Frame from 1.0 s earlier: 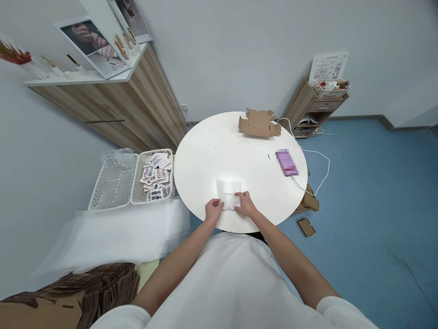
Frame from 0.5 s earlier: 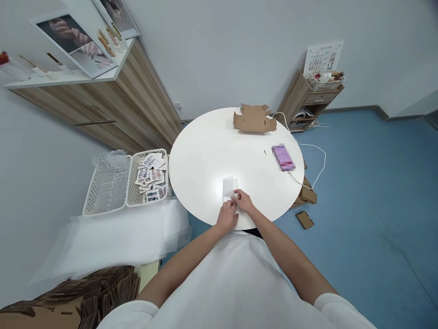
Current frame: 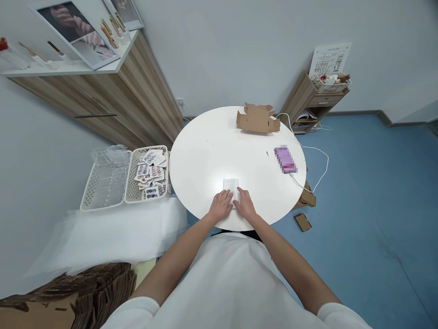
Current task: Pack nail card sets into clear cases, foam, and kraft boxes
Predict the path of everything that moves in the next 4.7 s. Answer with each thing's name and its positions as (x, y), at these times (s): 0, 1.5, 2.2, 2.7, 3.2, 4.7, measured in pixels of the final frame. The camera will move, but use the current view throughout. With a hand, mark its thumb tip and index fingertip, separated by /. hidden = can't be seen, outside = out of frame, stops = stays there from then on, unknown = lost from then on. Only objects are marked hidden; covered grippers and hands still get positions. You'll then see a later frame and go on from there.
white foam-wrapped nail card case: (231, 191) (231, 194) (229, 194) (201, 182) (182, 171) (183, 171)
left hand: (232, 205)/(234, 194) (220, 197)/(218, 193) (224, 200)/(221, 193) (200, 192)/(197, 186) (188, 184)/(179, 174) (134, 277)/(131, 268)
right hand: (236, 202)/(236, 190) (245, 198)/(246, 193) (238, 198)/(237, 191) (209, 186)/(209, 180) (189, 175)/(189, 168) (168, 235)/(168, 231)

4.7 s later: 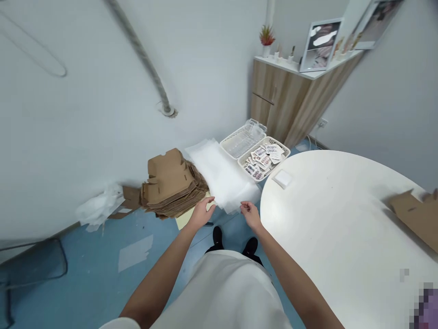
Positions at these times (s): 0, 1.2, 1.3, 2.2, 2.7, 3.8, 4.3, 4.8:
brown kraft mailer box: (168, 176) (166, 173) (165, 173) (176, 177) (205, 180) (318, 245) (320, 240) (320, 236)
left hand: (215, 206)/(216, 199) (170, 191)/(175, 193) (170, 191)/(174, 193) (173, 203)/(177, 202) (180, 194)/(174, 182) (290, 232)/(295, 220) (287, 254)/(300, 249) (293, 249)/(312, 233)
right hand: (242, 207)/(241, 204) (185, 174)/(188, 172) (178, 184)/(182, 181) (193, 183)/(198, 174) (227, 193)/(228, 182) (346, 298)/(347, 283) (349, 289)/(373, 295) (354, 251)/(357, 245)

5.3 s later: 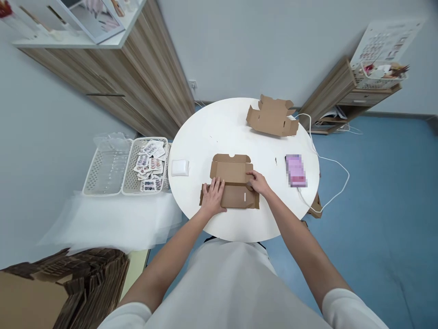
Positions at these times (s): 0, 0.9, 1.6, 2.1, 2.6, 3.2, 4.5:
brown kraft mailer box: (231, 184) (222, 194) (219, 195) (220, 196) (226, 194) (228, 199) (231, 198)
left hand: (226, 210)/(225, 182) (199, 213)/(194, 200) (201, 206)/(202, 203) (200, 207)/(202, 203) (212, 223)/(211, 191) (216, 224)/(216, 194) (220, 222)/(216, 194)
right hand: (251, 181)/(246, 174) (232, 219)/(231, 195) (227, 225)/(225, 197) (228, 226)/(225, 198) (236, 222)/(233, 197) (249, 218)/(262, 206) (246, 218)/(246, 214)

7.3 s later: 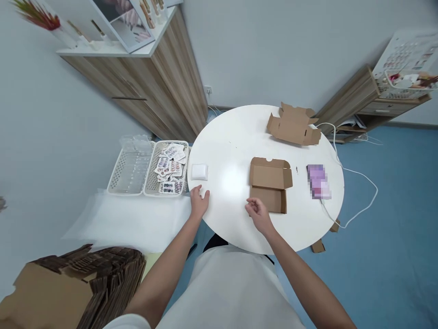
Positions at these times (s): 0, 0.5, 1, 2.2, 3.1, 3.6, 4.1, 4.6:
white foam-wrapped nail card case: (199, 172) (200, 172) (214, 191) (268, 199) stops
left hand: (208, 192)/(202, 186) (200, 180)/(194, 172) (207, 195)/(206, 190) (265, 212)/(262, 196) (263, 214)/(263, 202) (249, 194)/(243, 188) (243, 176)/(251, 179) (239, 183)/(249, 186)
right hand: (248, 206)/(248, 203) (207, 176)/(214, 172) (219, 195)/(225, 191) (275, 204)/(274, 198) (271, 210)/(268, 203) (300, 188)/(291, 189) (302, 173)/(284, 175) (298, 192)/(286, 188)

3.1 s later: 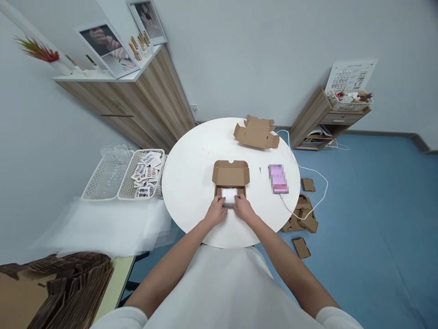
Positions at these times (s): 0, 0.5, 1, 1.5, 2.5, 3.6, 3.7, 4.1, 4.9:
brown kraft mailer box: (231, 183) (231, 183) (230, 184) (227, 190) (224, 202) (219, 202) (218, 202) (218, 203) (221, 200)
left hand: (226, 209)/(227, 198) (213, 191)/(210, 187) (206, 174)/(217, 179) (201, 180)/(215, 184) (206, 209)/(206, 200) (205, 199)/(206, 198) (206, 198)/(206, 199) (205, 194)/(206, 199) (205, 204)/(209, 194)
right hand: (234, 206)/(233, 200) (257, 183)/(253, 186) (257, 170)/(246, 174) (251, 185)/(244, 184) (237, 218)/(242, 207) (234, 196)/(237, 208) (234, 197)/(236, 208) (231, 203)/(230, 204) (234, 213)/(237, 203)

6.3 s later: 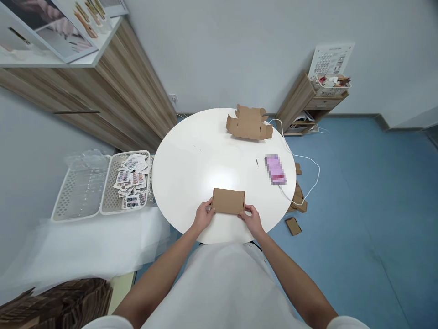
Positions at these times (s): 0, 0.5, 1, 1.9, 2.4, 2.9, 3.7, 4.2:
brown kraft mailer box: (229, 201) (227, 197) (256, 207) (300, 201) (294, 194) (294, 194) hidden hidden
left hand: (214, 209)/(212, 198) (221, 204)/(216, 195) (255, 212)/(250, 198) (336, 216)/(325, 201) (333, 217)/(323, 207) (281, 228)/(272, 216) (124, 228)/(123, 223) (97, 172)/(115, 172)
right hand: (242, 211)/(243, 207) (246, 204)/(247, 199) (280, 219)/(282, 215) (353, 225)/(356, 217) (346, 225)/(341, 217) (304, 212)/(296, 202) (152, 199)/(149, 195) (134, 166)/(134, 155)

